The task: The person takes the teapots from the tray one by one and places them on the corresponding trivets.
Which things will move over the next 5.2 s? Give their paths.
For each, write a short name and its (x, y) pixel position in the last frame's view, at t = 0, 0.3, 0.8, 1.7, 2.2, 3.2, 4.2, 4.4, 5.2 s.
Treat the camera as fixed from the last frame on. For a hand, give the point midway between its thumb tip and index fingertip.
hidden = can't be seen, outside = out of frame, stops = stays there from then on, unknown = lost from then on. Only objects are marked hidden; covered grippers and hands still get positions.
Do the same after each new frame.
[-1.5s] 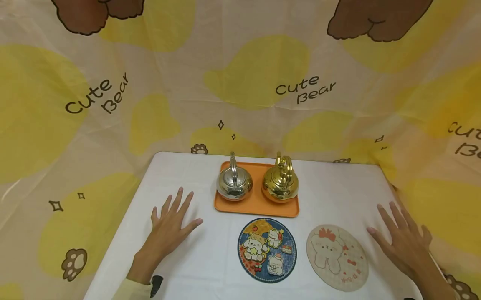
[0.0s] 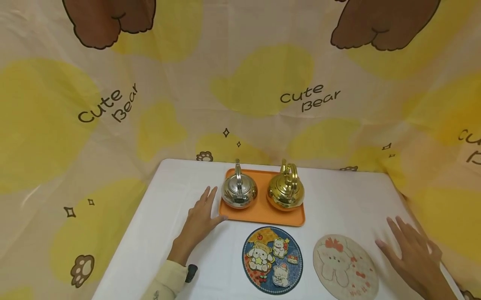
right hand: (383, 229) (384, 231) (384, 232) (375, 225) (366, 218) (348, 212) (328, 210) (322, 209) (304, 203)

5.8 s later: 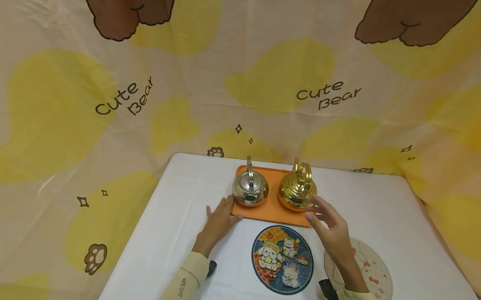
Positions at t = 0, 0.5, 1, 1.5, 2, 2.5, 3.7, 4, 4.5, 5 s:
right hand: (307, 205) (299, 205) (290, 202) (282, 201) (273, 200) (266, 198) (255, 189) (253, 186) (250, 183) (246, 182)

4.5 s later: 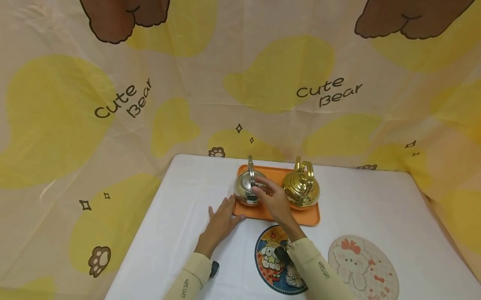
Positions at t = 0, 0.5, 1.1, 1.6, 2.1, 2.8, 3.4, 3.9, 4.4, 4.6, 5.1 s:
silver teapot: (252, 187) (251, 188) (251, 190) (251, 193) (252, 192) (256, 195) (261, 199) (263, 205) (268, 212) (271, 215) (274, 221)
right hand: (251, 183) (247, 182) (248, 184) (249, 185) (252, 184) (257, 188) (264, 194) (268, 202) (275, 213) (277, 216) (281, 224)

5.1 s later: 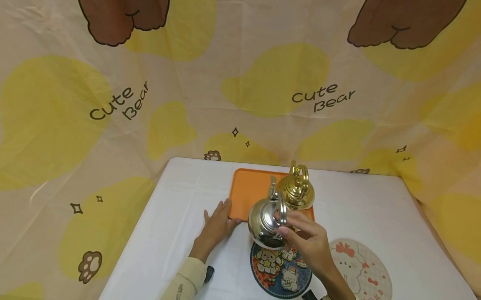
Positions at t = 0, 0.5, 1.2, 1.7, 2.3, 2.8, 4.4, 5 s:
silver teapot: (270, 223) (274, 232) (278, 241) (282, 247) (284, 252) (284, 256) stops
right hand: (277, 226) (281, 236) (285, 246) (289, 250) (289, 255) (288, 258) (287, 268) (295, 255)

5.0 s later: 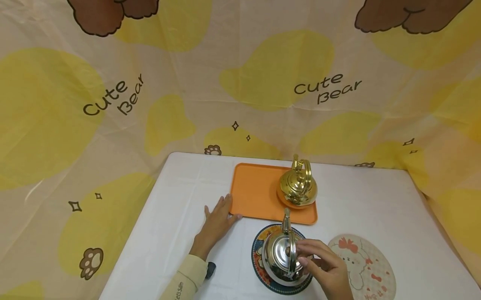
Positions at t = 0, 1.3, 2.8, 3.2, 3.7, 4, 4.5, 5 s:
right hand: (297, 253) (305, 220) (309, 194) (307, 189) (305, 184) stops

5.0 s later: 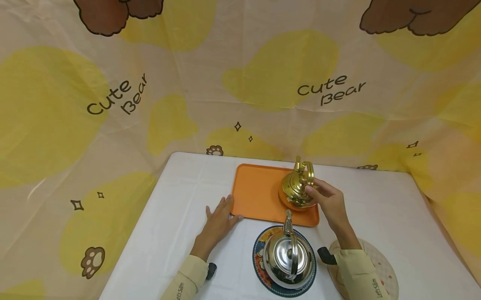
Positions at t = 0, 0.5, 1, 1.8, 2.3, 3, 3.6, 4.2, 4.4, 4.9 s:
gold teapot: (300, 188) (302, 192) (304, 192) (312, 193) (317, 197) (325, 205) (334, 213) (342, 221) (345, 225) (352, 234)
right hand: (306, 184) (307, 185) (311, 184) (322, 186) (328, 191) (342, 202) (352, 212) (363, 222) (367, 224) (375, 234)

